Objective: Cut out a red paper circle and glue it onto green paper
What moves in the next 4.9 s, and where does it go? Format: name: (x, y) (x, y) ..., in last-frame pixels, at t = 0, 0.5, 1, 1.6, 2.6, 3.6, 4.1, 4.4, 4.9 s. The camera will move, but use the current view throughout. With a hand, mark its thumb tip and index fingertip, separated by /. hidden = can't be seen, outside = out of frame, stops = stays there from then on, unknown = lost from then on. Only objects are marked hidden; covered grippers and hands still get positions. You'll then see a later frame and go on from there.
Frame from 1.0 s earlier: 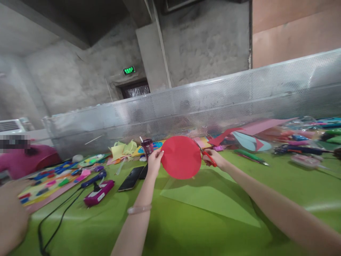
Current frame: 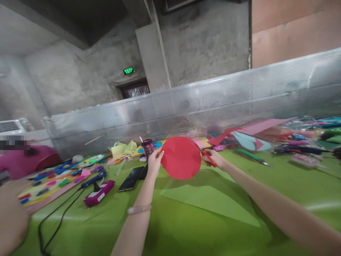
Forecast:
red paper circle: (181, 158) (181, 158) (181, 158) (190, 176) (186, 163) (183, 163) stops
left hand: (164, 151)/(164, 150) (164, 151)/(164, 150) (164, 151)/(164, 150) (175, 158)/(176, 156) (175, 158)/(175, 156) (171, 154)/(172, 153) stops
right hand: (203, 158)/(204, 158) (203, 158)/(204, 158) (202, 158)/(204, 158) (199, 152)/(201, 155) (201, 150)/(202, 152) (201, 157)/(199, 157) (201, 156)/(202, 160) (202, 157)/(206, 162) (204, 158)/(206, 161)

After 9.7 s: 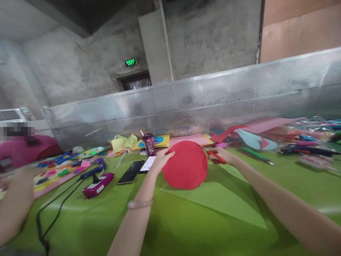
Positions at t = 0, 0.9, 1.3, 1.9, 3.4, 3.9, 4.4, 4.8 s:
red paper circle: (184, 165) (185, 165) (184, 165) (186, 170) (190, 185) stops
red-handled scissors: (213, 154) (213, 155) (213, 155) (215, 155) (220, 156) (223, 158) (226, 160) (226, 160)
black smartphone: (131, 172) (131, 172) (131, 172) (131, 172) (134, 168) (129, 164) (192, 147) (193, 147)
left hand: (175, 152)/(176, 153) (175, 152)/(176, 153) (175, 152)/(176, 153) (179, 155)/(180, 155) (141, 169)/(137, 165) (138, 162)/(133, 163) unknown
right hand: (210, 158)/(213, 161) (210, 158)/(213, 161) (209, 157)/(213, 160) (211, 159)/(214, 162) (216, 156)/(215, 153) unknown

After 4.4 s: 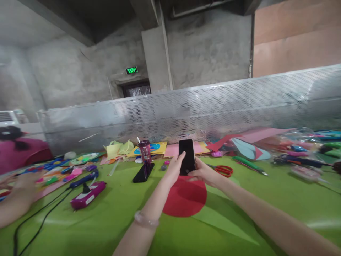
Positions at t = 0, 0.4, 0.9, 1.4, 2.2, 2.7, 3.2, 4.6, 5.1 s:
right hand: (187, 174)/(185, 155) (188, 172)/(186, 156) (188, 173)/(186, 155) (188, 173)/(186, 158) (188, 174)/(184, 159) (189, 172)/(192, 147) (189, 172)/(190, 148) (214, 166)/(213, 162) (221, 186)/(219, 175)

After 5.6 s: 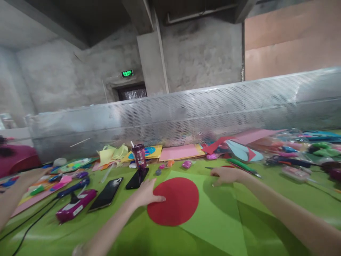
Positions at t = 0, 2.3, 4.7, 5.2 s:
red paper circle: (173, 201) hidden (145, 183) (163, 192)
green paper sheet: (207, 210) hidden (174, 183) (197, 205)
right hand: (214, 185)/(214, 181) (199, 176)/(206, 165) (210, 149)/(209, 156) (217, 160)/(216, 158)

